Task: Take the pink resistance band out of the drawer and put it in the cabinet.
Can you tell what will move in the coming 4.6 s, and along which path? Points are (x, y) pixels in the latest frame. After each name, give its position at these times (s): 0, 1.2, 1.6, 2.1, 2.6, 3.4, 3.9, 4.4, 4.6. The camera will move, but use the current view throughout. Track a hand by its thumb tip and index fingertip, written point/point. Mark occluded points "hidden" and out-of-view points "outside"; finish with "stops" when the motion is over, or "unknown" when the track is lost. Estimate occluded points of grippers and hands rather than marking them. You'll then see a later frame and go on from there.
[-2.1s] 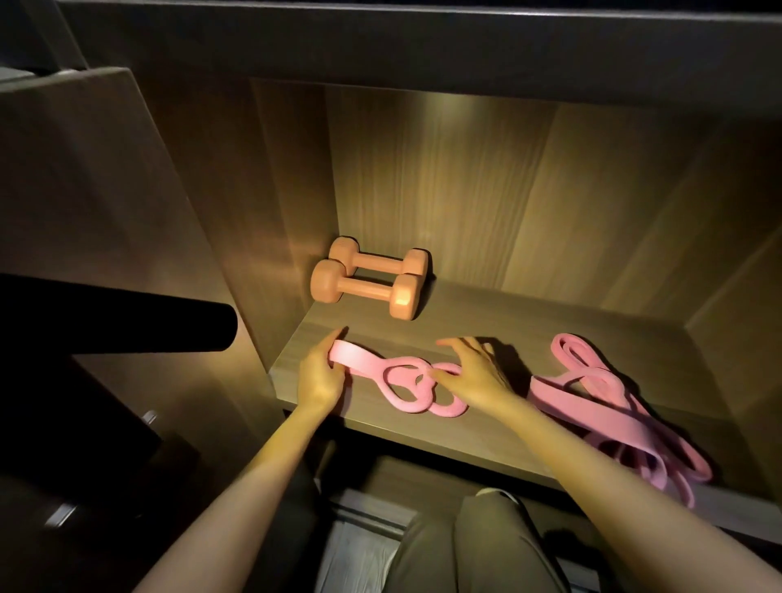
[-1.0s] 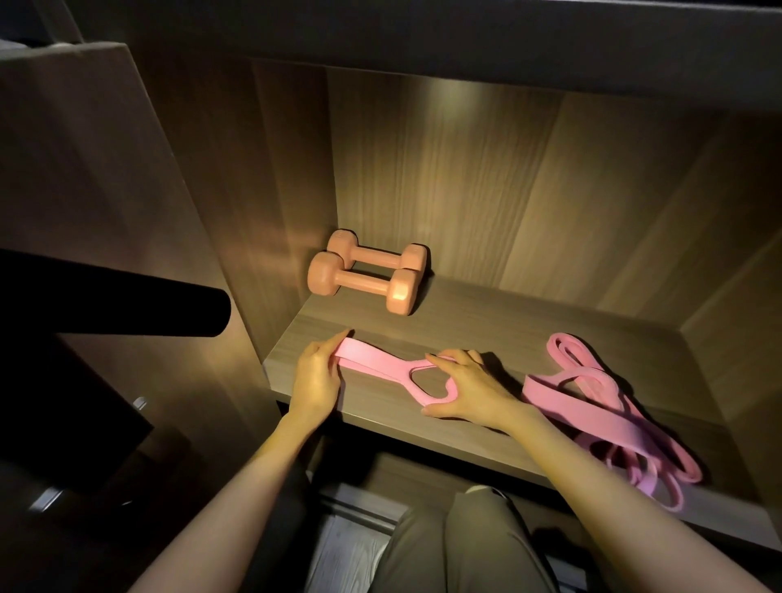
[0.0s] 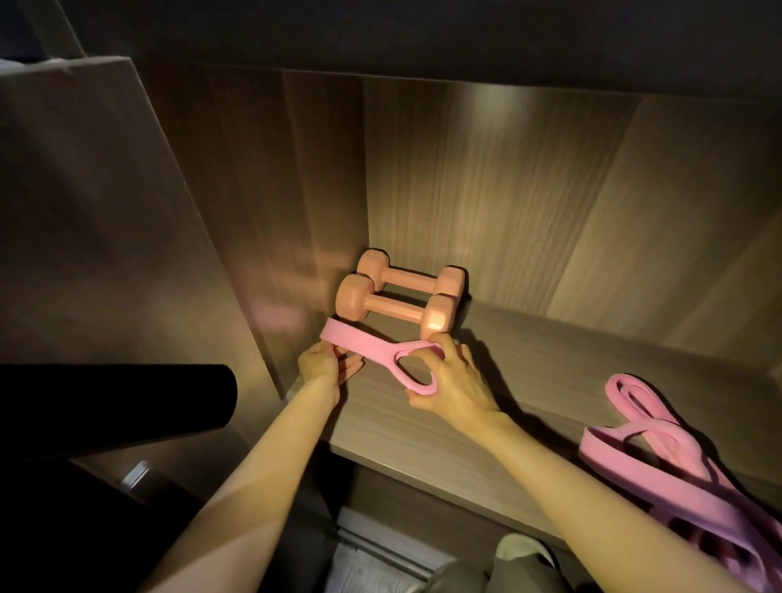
pink heart-handled resistance band: (660, 485) (660, 485) (660, 485) (608, 453) (650, 479) (559, 470) (538, 471) (518, 465) (518, 469)
left hand: (334, 340)/(342, 338) (352, 368)/(349, 341) (359, 371)/(351, 348) (487, 431)/(494, 402) (646, 505)/(627, 447) (568, 536)/(561, 439) (548, 517)/(537, 461) (508, 500)/(499, 444) (517, 518)/(498, 450)
right hand: (410, 393)/(414, 352) (425, 400)/(425, 373) (440, 400)/(428, 362) (619, 474)/(597, 432) (729, 555)/(723, 499) (622, 527)/(633, 488) (615, 540)/(621, 471) (579, 526)/(564, 445) (574, 525)/(560, 442)

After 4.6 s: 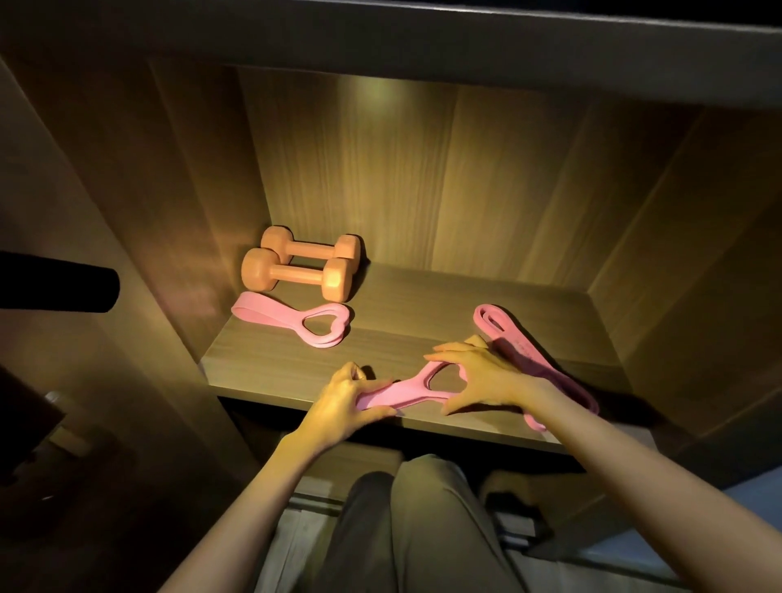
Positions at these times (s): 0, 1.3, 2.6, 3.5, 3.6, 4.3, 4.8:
pink heart-handled resistance band: (412, 389) (422, 387) (426, 385) (387, 392) (369, 390) (309, 358) (288, 355)
left hand: (397, 410)/(388, 370) (404, 407)/(401, 377) (395, 343)/(404, 345) (338, 358)/(330, 350) (327, 362)/(319, 363) (248, 339)/(251, 346) (229, 351)/(224, 344)
right hand: (442, 409)/(435, 357) (466, 365)/(476, 348) (446, 357)/(447, 331) (363, 388)/(372, 345) (348, 416)/(356, 352) (343, 382)/(341, 359) (318, 378)/(322, 345)

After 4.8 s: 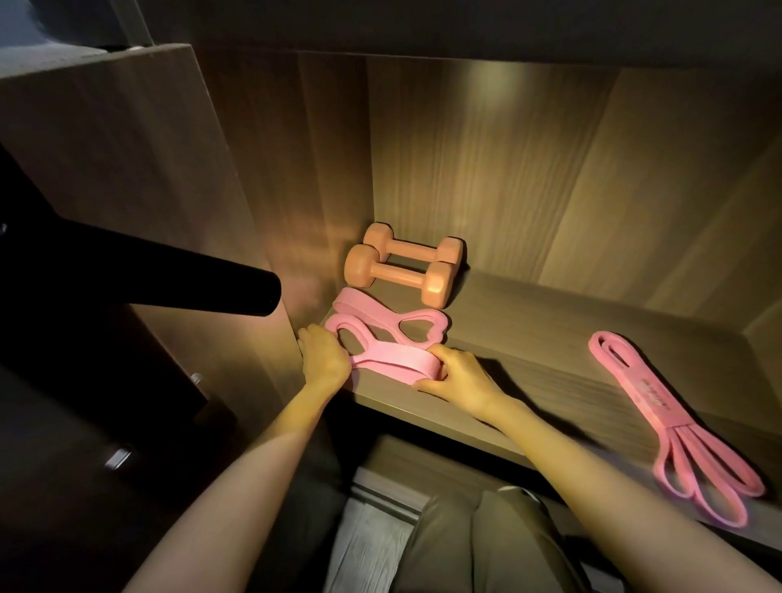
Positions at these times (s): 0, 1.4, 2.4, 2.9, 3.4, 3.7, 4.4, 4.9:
pink multi-loop resistance band: (670, 418) (670, 418) (663, 417) (597, 388) (498, 341) (478, 331) (473, 332) (480, 332)
left hand: (327, 344)/(322, 336) (408, 347)/(408, 308) (701, 517)/(685, 448) (638, 491)/(606, 426) (512, 412)/(503, 371) (481, 391)/(477, 349) (462, 386)/(468, 345) (512, 396)/(500, 351)
right hand: (413, 387)/(418, 353) (508, 397)/(492, 358) (732, 497)/(724, 467) (647, 467)/(636, 430) (530, 410)/(511, 375) (508, 402)/(490, 362) (503, 405)/(488, 366) (588, 423)/(566, 374)

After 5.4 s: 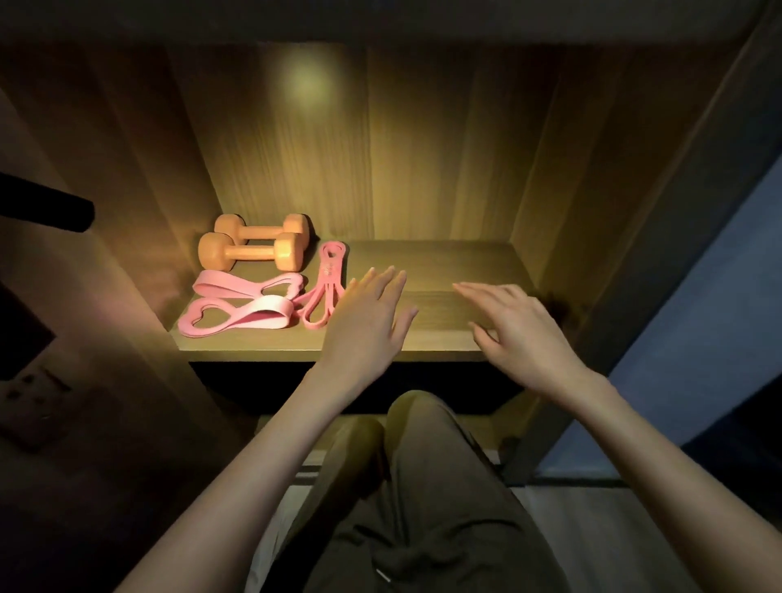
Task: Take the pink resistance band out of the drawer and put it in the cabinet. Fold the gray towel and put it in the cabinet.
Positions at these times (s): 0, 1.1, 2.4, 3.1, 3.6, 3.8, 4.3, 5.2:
left hand: (415, 305)/(402, 266) (614, 159)/(599, 146) outside outside outside outside outside outside
right hand: (469, 325)/(455, 279) (682, 157)/(662, 131) outside outside outside outside outside outside

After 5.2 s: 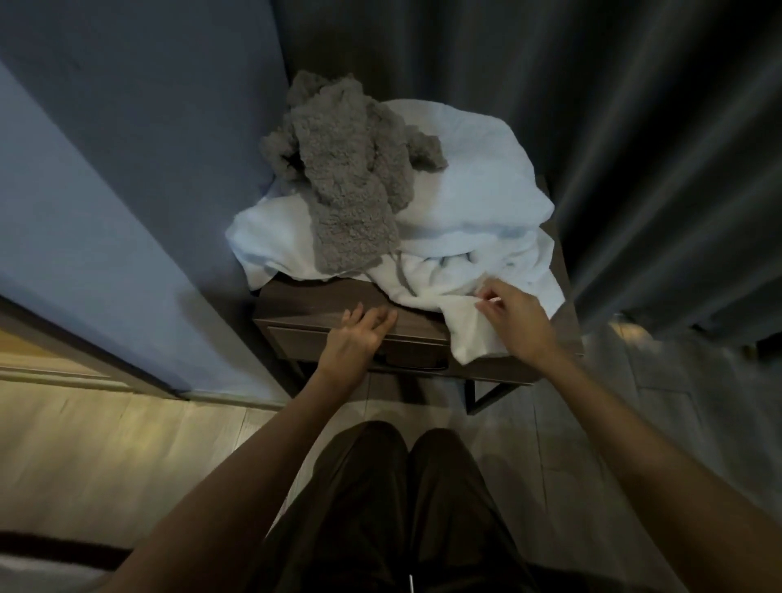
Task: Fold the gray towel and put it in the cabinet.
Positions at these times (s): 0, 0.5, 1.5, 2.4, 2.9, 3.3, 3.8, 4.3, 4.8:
wooden nightstand drawer: (403, 351) (376, 345) (376, 345) (376, 345) (376, 345) (376, 345) (376, 345) (376, 345) hidden
white towel: (452, 223) (454, 233) (460, 238) stops
bunch of gray towels: (347, 169) (347, 169) (352, 180) (353, 176) (349, 154) (364, 44) outside outside hidden
left hand: (370, 340)/(386, 326) (381, 345)/(386, 306) (370, 213)/(367, 125) (362, 189)/(324, 92) (336, 161)/(329, 115) unknown
right hand: (477, 302)/(479, 303) (473, 341)/(466, 311) (411, 183)/(393, 159) (353, 192)/(364, 105) (357, 151)/(362, 103) (391, 8)/outside outside unknown

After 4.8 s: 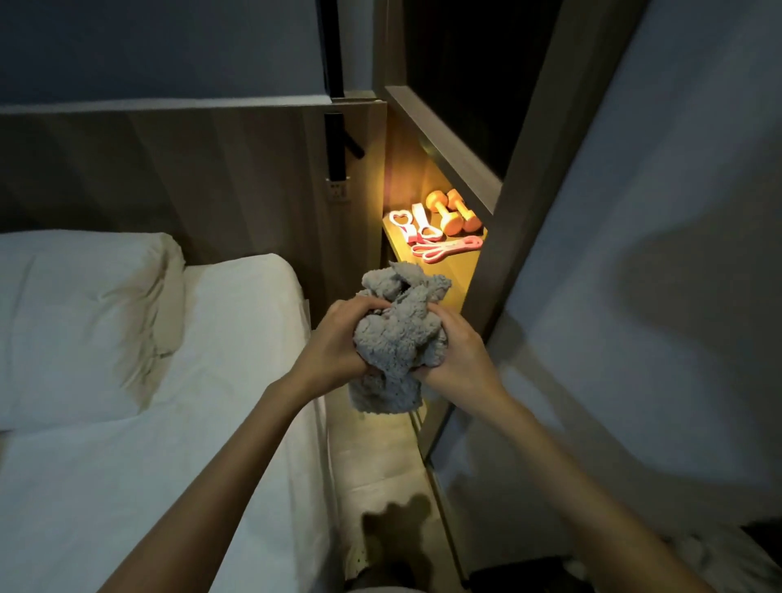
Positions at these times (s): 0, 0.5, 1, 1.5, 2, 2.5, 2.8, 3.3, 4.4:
bunch of gray towels: (398, 336) (373, 241) (395, 220) (415, 221) (428, 264) (443, 269) (467, 296) (462, 292) (421, 241)
gray textured towel: hidden hidden hidden hidden hidden hidden hidden (459, 298) (380, 253)
left hand: (396, 358)/(392, 310) (369, 248)/(369, 220) (389, 223)/(393, 202) (406, 216)/(422, 206) (414, 266)/(437, 252) (434, 269)/(455, 255) (456, 292)/(486, 278) (447, 296)/(456, 292) (395, 226)/(393, 222)
right hand: (400, 362)/(418, 302) (373, 261)/(389, 216) (395, 235)/(409, 207) (407, 233)/(432, 219) (415, 273)/(444, 259) (432, 272)/(455, 262) (463, 304)/(489, 304) (464, 306)/(471, 303) (409, 263)/(411, 262)

